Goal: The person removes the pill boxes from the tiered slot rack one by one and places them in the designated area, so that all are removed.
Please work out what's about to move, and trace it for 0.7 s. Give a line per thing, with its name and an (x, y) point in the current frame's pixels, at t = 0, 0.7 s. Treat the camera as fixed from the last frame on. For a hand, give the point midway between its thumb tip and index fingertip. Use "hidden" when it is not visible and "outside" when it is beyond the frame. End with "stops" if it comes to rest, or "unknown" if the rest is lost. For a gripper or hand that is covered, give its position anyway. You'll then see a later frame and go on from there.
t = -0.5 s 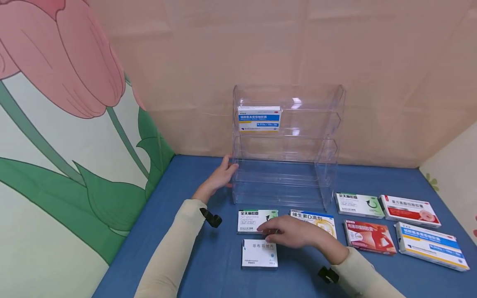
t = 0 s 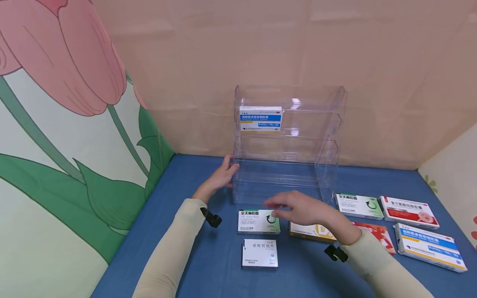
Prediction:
right hand: (264, 212) (269, 144)

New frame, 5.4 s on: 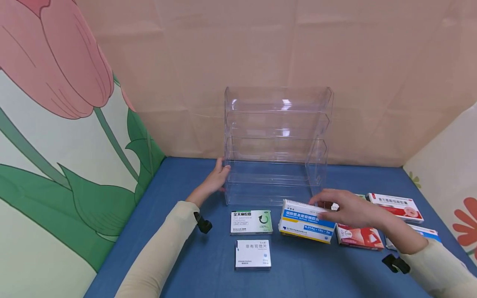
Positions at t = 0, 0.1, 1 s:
white and blue pill box with yellow stripe: (307, 222) (308, 224) (310, 254)
right hand: (309, 212) (309, 214) (310, 241)

